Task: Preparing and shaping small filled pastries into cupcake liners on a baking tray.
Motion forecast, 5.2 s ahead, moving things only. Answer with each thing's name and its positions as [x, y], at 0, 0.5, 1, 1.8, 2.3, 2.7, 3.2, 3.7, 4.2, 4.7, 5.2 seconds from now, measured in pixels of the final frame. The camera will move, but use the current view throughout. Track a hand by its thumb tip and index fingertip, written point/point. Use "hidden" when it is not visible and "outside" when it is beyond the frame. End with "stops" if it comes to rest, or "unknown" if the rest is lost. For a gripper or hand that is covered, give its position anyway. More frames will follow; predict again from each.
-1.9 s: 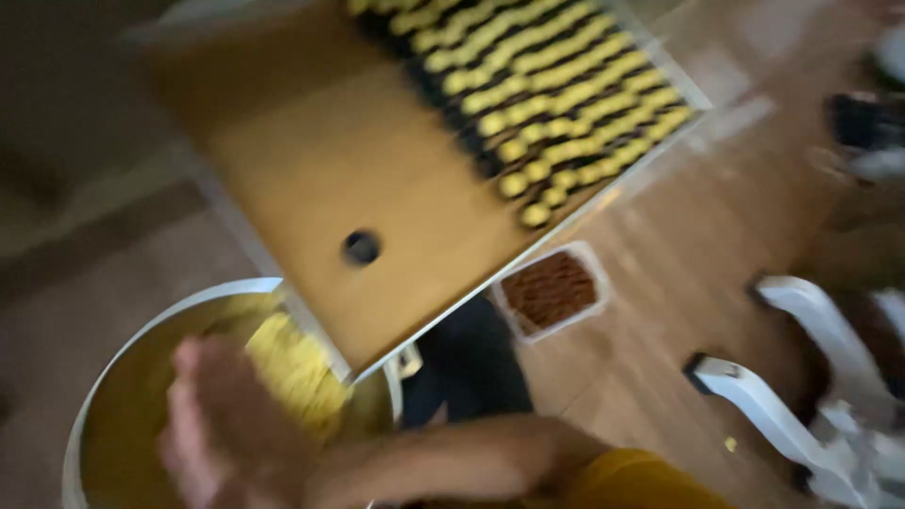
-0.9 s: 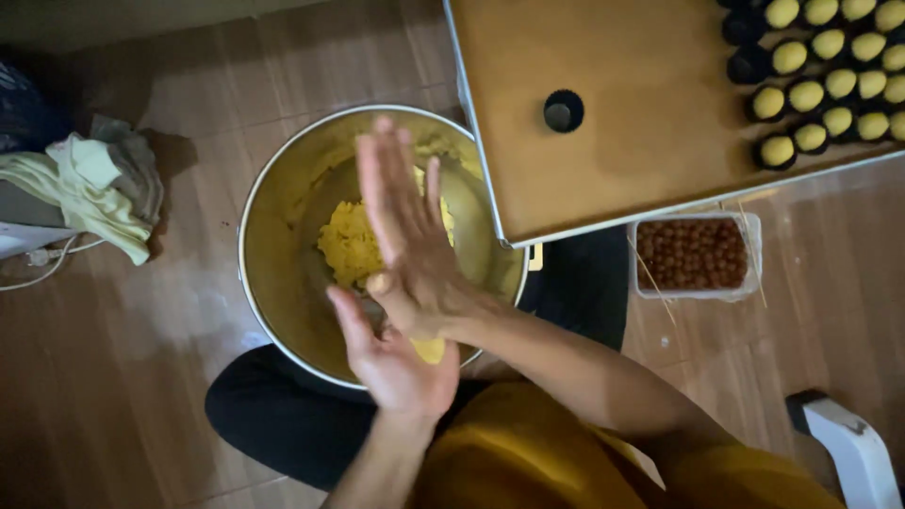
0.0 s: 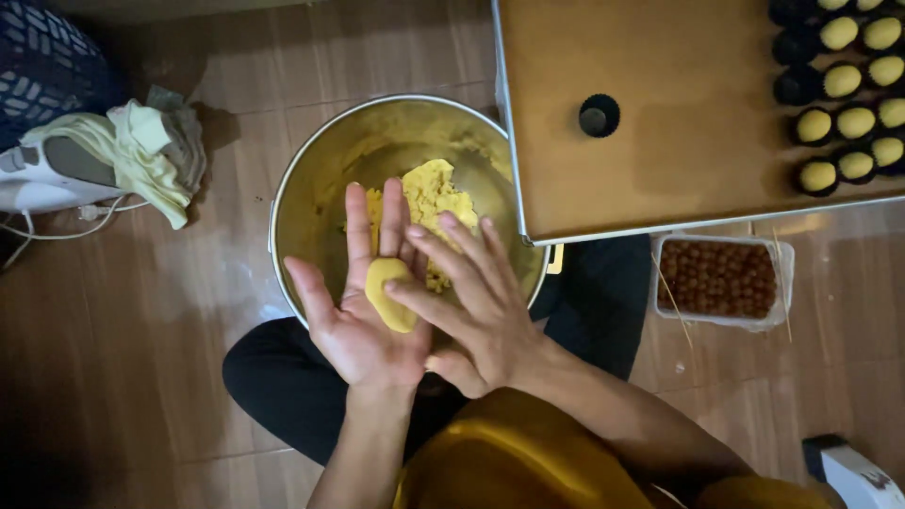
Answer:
small yellow dough piece: [390, 294] [360, 304] [364, 306] [362, 300] [361, 302] [362, 300] [366, 296] [361, 299] [348, 301] [345, 300] [366, 310]
thin wooden skewer: [672, 300] [672, 300] [692, 265] [718, 263] [696, 267] [696, 265] [712, 268] [747, 292] [389, 318] [424, 307] [734, 295]
small brown filling ball: hidden hidden hidden hidden hidden hidden hidden [738, 272] [358, 304] stops
left hand: [285, 263]/[358, 188] [296, 261]/[352, 212] [316, 261]/[358, 227] [318, 254]/[353, 240] [319, 261]/[351, 248] [320, 257]/[354, 247] [325, 255]/[357, 245] [291, 262]/[350, 210] [332, 289]/[348, 199] [340, 290]/[338, 204] [365, 302]/[358, 217]
right hand: [436, 357]/[393, 282] [634, 385]/[589, 342] [706, 288]/[706, 284] [733, 281]/[731, 280] [704, 276]/[703, 277] [708, 283]/[699, 280] [719, 290]/[711, 286] [764, 314]/[749, 316] [457, 310]/[446, 301] [494, 309]/[488, 298] [758, 311]/[757, 306]

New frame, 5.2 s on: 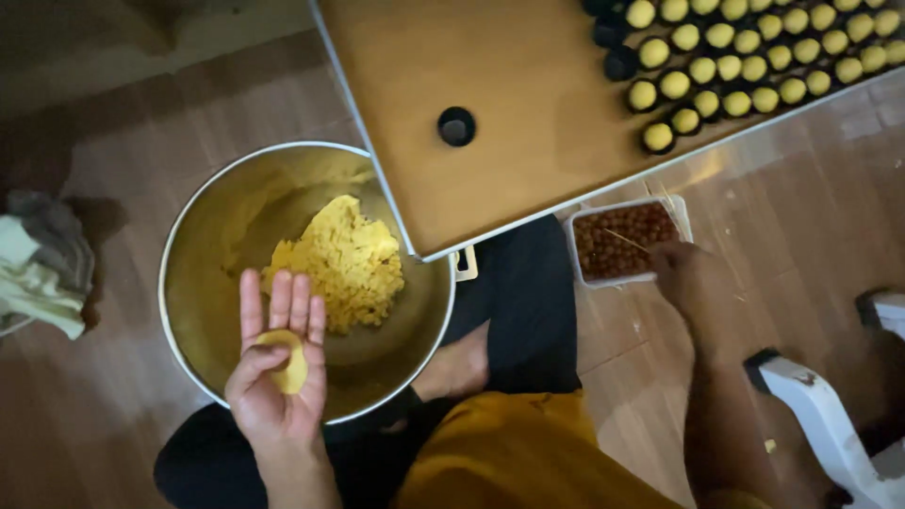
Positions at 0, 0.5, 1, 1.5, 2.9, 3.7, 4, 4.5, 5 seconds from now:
small yellow dough piece: [284, 362] [286, 354] [272, 388] [249, 412] [240, 418] [254, 404] [261, 401] [265, 411] [257, 414]
thin wooden skewer: [631, 243] [608, 227] [618, 234] [633, 244] stops
small brown filling ball: [274, 355] [277, 353] [272, 388] [259, 412] hidden hidden hidden [262, 417] [254, 420]
left hand: [279, 354]/[252, 273] [267, 337]/[239, 270] [184, 389]/[217, 297] [52, 457]/[134, 289] [111, 402]/[167, 268] [92, 392]/[159, 266] [91, 397]/[157, 266] [77, 418]/[152, 272] [84, 408]/[155, 272]
right hand: [656, 251]/[655, 247] [624, 237]/[622, 236] [609, 237]/[616, 213] [327, 422]/[311, 397] [269, 411]/[236, 400] [286, 376]/[245, 359] [283, 392]/[248, 365] [290, 386]/[244, 361] [284, 417]/[231, 390]

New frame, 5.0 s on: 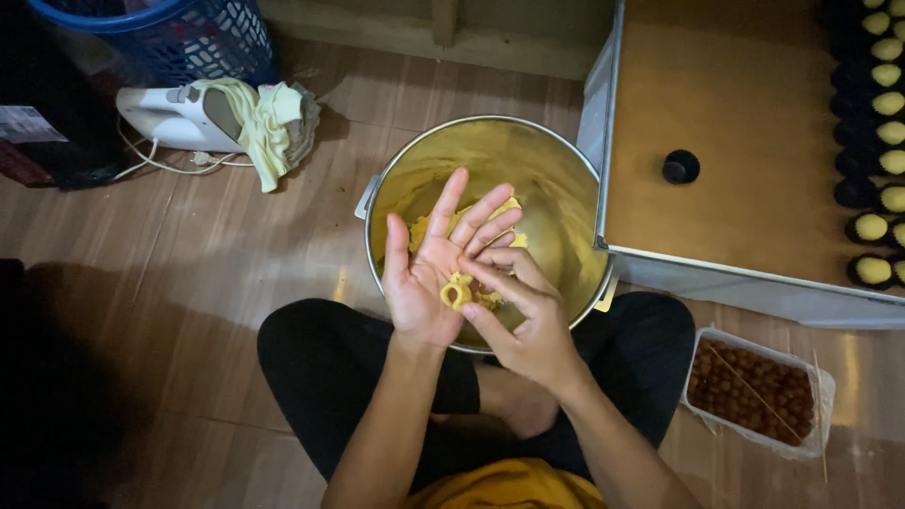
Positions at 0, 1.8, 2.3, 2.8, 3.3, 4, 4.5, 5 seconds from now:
small yellow dough piece: [457, 291] [472, 287] [477, 260] [483, 269] [486, 274] [482, 270] [481, 269] [485, 275]
left hand: [386, 215]/[465, 170] [419, 227]/[471, 202] [401, 227]/[450, 199] [476, 279]/[474, 253] [470, 274]/[475, 248] [477, 280]/[483, 252] [486, 296]/[482, 251] [481, 287]/[486, 260]

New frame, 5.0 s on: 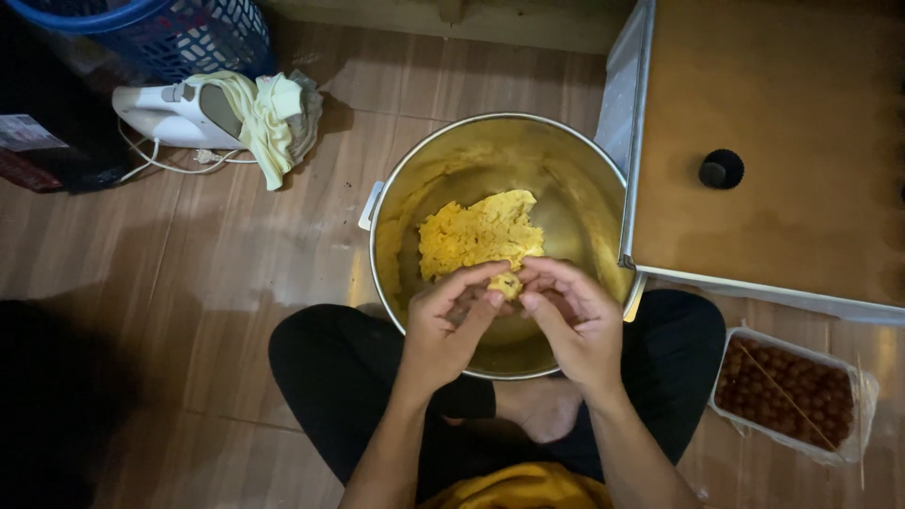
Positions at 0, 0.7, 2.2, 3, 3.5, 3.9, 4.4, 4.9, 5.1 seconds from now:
small yellow dough piece: [505, 284] [506, 288] [511, 288] [518, 294] [515, 292] [512, 293] [516, 303] stops
left hand: [501, 299]/[506, 267] [498, 293]/[506, 268] [507, 308]/[514, 261] [521, 317]/[517, 272] stops
right hand: [523, 300]/[521, 271] [526, 294]/[518, 274] [511, 303]/[511, 255] [512, 306]/[523, 238] stops

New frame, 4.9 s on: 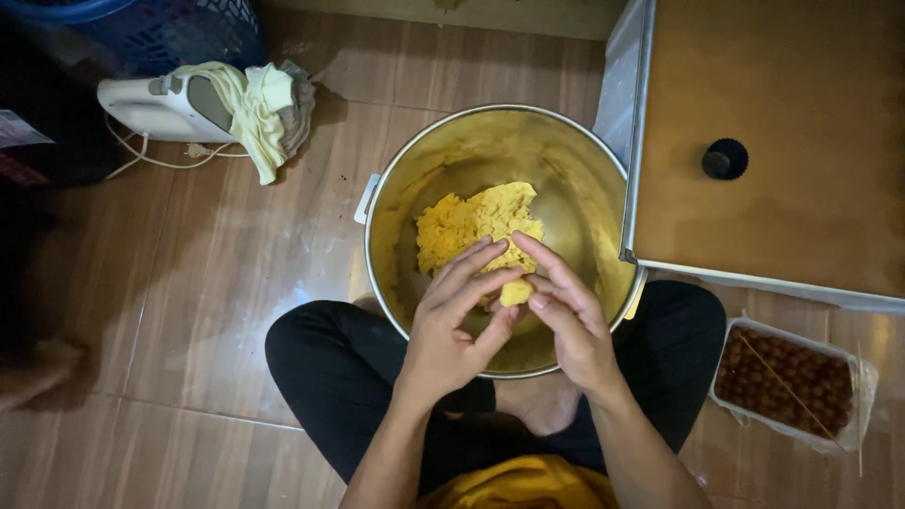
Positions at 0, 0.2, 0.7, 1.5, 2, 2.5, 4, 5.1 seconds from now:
right hand: [530, 298]/[522, 237] [522, 297]/[520, 235] [521, 302]/[524, 237] [520, 305]/[514, 248] [518, 302]/[507, 255] stops

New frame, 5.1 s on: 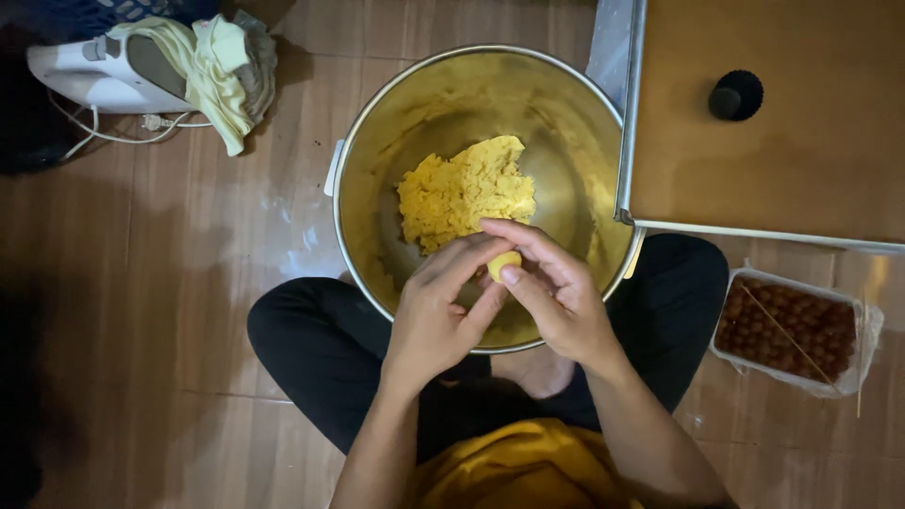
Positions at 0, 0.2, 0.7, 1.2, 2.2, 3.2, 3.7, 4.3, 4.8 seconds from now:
left hand: [505, 286]/[505, 240] [506, 287]/[505, 238] [515, 291]/[503, 236] [507, 290]/[495, 250] [629, 457]/[695, 340] [602, 376]/[637, 260] [620, 486]/[711, 402] [628, 472]/[686, 350] [615, 418]/[653, 286]
right hand: [504, 273]/[487, 226] [506, 274]/[489, 225] [516, 270]/[497, 220] [519, 269]/[499, 219] [594, 241]/[454, 222] [558, 244]/[459, 207] [587, 256]/[468, 212] [614, 244]/[474, 214] [570, 260]/[480, 237]

